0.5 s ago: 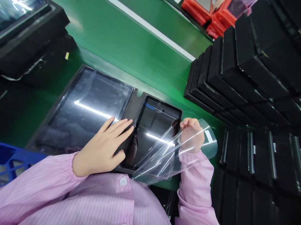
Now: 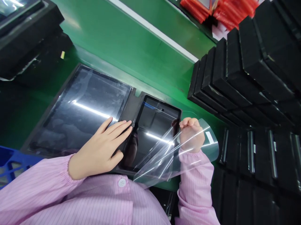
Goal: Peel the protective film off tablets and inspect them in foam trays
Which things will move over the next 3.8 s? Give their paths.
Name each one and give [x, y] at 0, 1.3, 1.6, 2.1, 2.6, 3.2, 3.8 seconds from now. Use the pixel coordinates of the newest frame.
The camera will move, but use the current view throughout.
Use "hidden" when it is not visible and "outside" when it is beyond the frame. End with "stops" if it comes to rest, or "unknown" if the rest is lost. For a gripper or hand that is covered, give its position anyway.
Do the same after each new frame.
clear protective film with white label: [177, 153] hidden [135, 145] [133, 145] [150, 143] [163, 145] [73, 125]
black tablet: [152, 134] [152, 134] [152, 134] [152, 134] [152, 134] [161, 143] [73, 123]

